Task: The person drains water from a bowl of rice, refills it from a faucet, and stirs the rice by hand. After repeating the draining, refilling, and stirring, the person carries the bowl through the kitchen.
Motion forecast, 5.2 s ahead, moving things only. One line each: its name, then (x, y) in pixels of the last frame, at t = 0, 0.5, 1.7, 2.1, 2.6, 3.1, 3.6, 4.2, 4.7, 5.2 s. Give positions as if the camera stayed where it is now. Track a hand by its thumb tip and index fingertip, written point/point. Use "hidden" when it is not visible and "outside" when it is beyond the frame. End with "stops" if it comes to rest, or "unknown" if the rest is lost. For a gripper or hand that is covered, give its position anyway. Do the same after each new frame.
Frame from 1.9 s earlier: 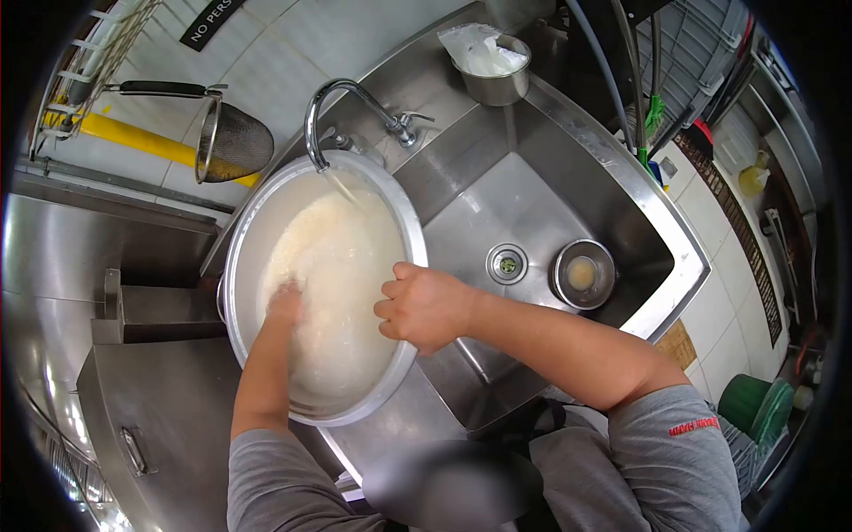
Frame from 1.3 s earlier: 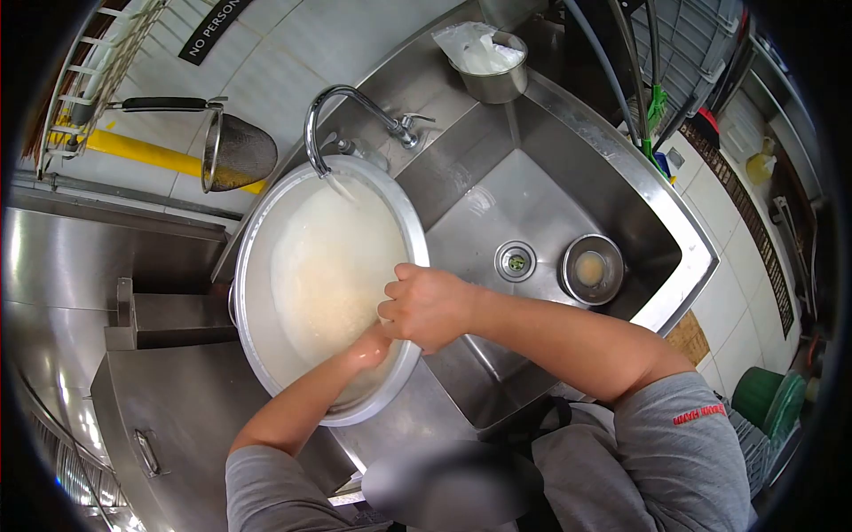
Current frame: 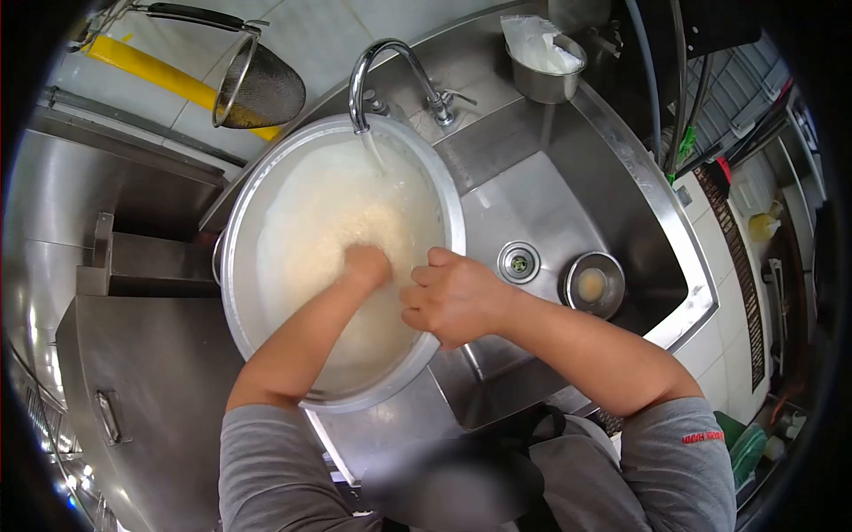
left hand: (378, 267)/(373, 267) (341, 205)/(329, 204) (327, 259)/(322, 247) (322, 308)/(321, 304) (418, 268)/(414, 263) (339, 210)/(330, 201) (407, 229)/(401, 206) (327, 288)/(317, 283) (415, 228)/(414, 217) (359, 303)/(360, 288)

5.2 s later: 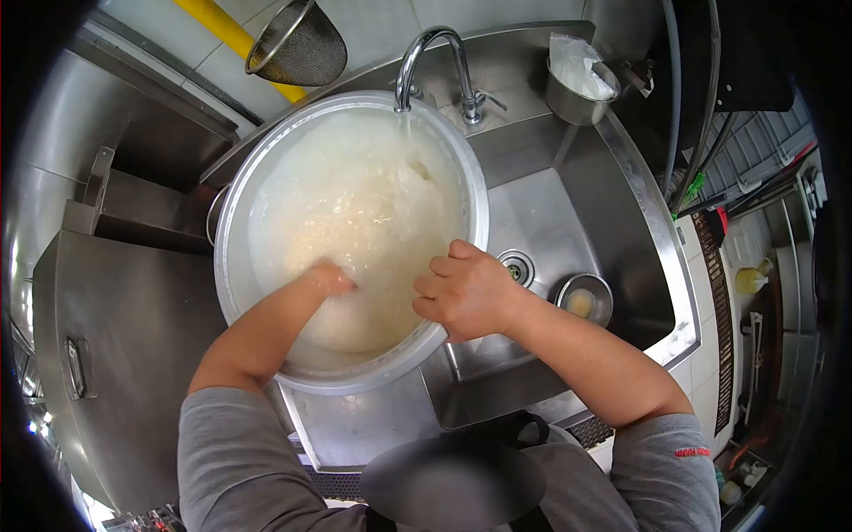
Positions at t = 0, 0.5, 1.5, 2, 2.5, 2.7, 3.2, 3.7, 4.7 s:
large metal bowl of rice: (351, 242) (349, 242) (358, 236) (361, 238) (365, 228) (366, 228) (348, 239) (352, 242) (342, 262)
left hand: (347, 285)/(350, 270) (302, 251)/(298, 240) (363, 207)/(355, 192) (348, 311)/(347, 294) (399, 164)/(393, 148) (396, 158)/(391, 143) (320, 328)/(319, 309) (244, 310)/(218, 301) (249, 327)/(249, 327)
right hand: (447, 325)/(439, 306) (446, 324)/(440, 305) (445, 328)/(439, 307) (450, 328)/(442, 308) (444, 323)/(441, 308) (444, 321)/(442, 308) (449, 339)/(429, 306) (491, 107)/(506, 105) (467, 207)/(487, 157)

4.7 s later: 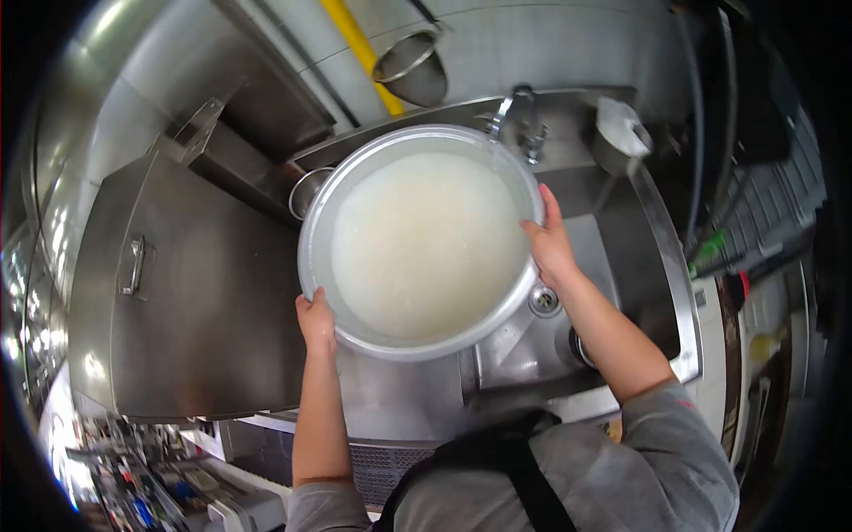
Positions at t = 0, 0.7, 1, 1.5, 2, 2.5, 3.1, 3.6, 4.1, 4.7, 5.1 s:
large metal bowl of rice: (421, 242) (433, 322) (444, 358) (451, 364) (451, 348) (456, 349) (443, 339) (443, 340) (440, 334) (444, 335) (452, 337)
left hand: (319, 284)/(315, 286) (343, 367)/(342, 359) (345, 404)/(342, 386) (347, 430)/(343, 408) (360, 431)/(350, 407) (367, 430)/(355, 405) (377, 436)/(362, 407) (389, 440)/(372, 410) (403, 451)/(385, 409) (416, 450)/(400, 411) (422, 448)/(405, 410)
right hand: (523, 216)/(541, 185) (555, 304)/(570, 277) (567, 351)/(582, 321) (585, 323)/(582, 317) (562, 265)/(548, 261) (567, 275)/(552, 274) (551, 272)/(546, 276) (564, 271)/(553, 272) (549, 274)/(541, 273) (545, 283)/(540, 284) (546, 289)/(546, 293)

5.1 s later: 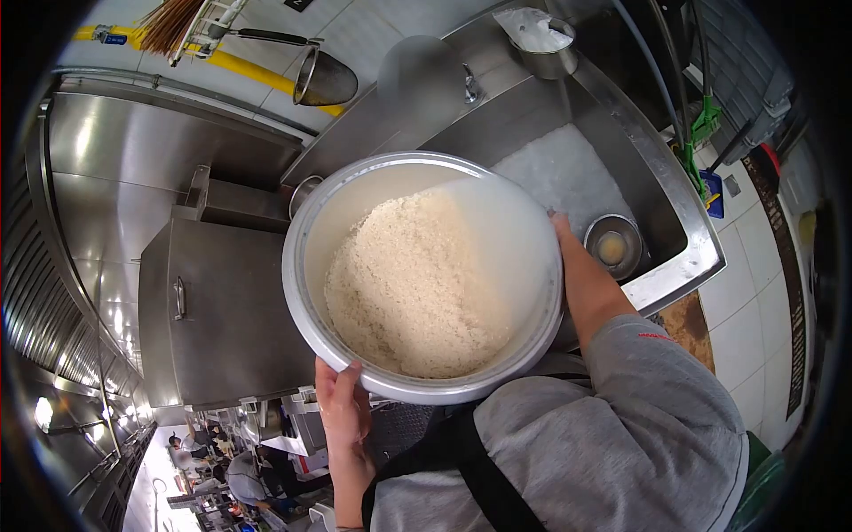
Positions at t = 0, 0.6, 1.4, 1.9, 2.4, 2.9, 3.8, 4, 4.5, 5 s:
large metal bowl of rice: (423, 277) (425, 275) (426, 273) (427, 272) (428, 271) (429, 270) (409, 276) (400, 272) (389, 227) (393, 227)
chrome faucet lever handle: (469, 74) (469, 74) (469, 74) (469, 74) (469, 74) (469, 74) (469, 74) (469, 74) (470, 78) (494, 90)
left hand: (353, 360)/(343, 332) (351, 357)/(345, 329) (361, 347)/(347, 321) (366, 345)/(352, 320) (371, 343)/(355, 319) (374, 342)/(359, 318) (346, 357)/(344, 345) (342, 344)/(340, 336) (319, 299)/(320, 296) (319, 297)/(321, 298)
right hand: (537, 211)/(541, 216) (537, 215)/(536, 220) (536, 219)/(534, 223) (539, 211)/(537, 217) (539, 209)/(527, 206) (537, 210)/(524, 206) (504, 209)/(495, 183) (477, 209)/(463, 174) (466, 91)/(457, 79) (489, 104)/(491, 86)

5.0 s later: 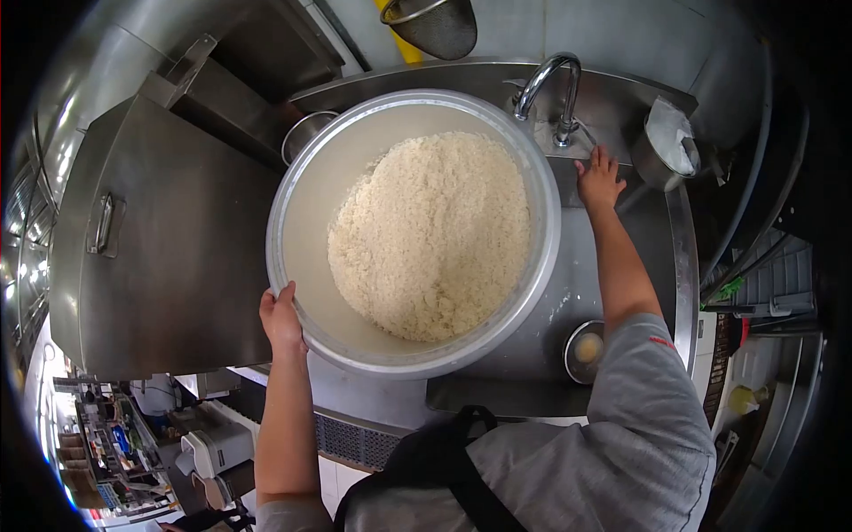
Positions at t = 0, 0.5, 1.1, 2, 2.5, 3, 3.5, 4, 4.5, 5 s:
large metal bowl of rice: (414, 234) (406, 226) (385, 232) (389, 223) (391, 226) (391, 231) (393, 236) (396, 238) (404, 221) (392, 234)
left hand: (290, 279)/(291, 279) (300, 291)/(298, 288) (312, 300)/(283, 303) (339, 338)/(337, 310) (335, 338)/(338, 312) (336, 338)/(338, 314) stops
right hand: (583, 159)/(597, 143) (510, 131)/(500, 123) (512, 221)/(501, 211) (533, 180)/(552, 142) (533, 183)/(552, 146) (533, 187)/(553, 151) stops

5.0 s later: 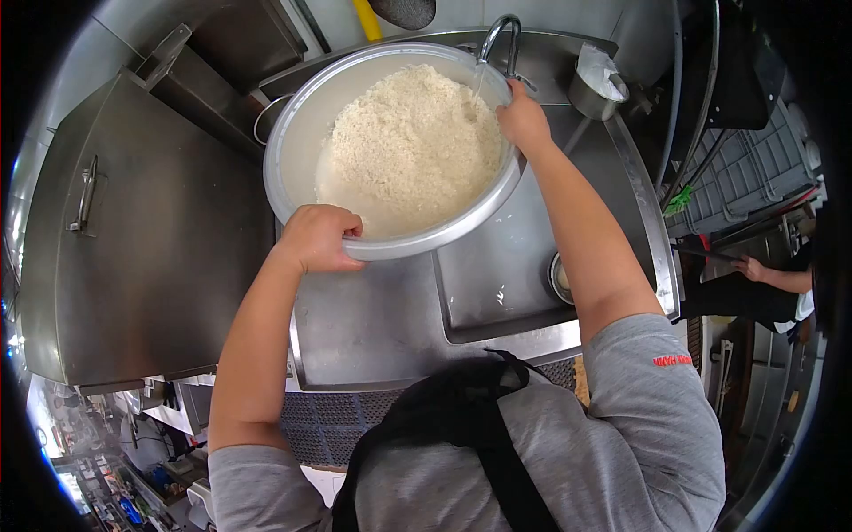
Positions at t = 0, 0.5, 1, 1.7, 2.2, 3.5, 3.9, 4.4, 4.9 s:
right hand: (505, 105)/(511, 78) (504, 105)/(511, 79) (505, 104)/(511, 78) (505, 105)/(510, 79) (509, 103)/(512, 80) (438, 171)/(408, 152) (461, 119)/(448, 114) (438, 106)/(430, 97) (461, 132)/(458, 126)

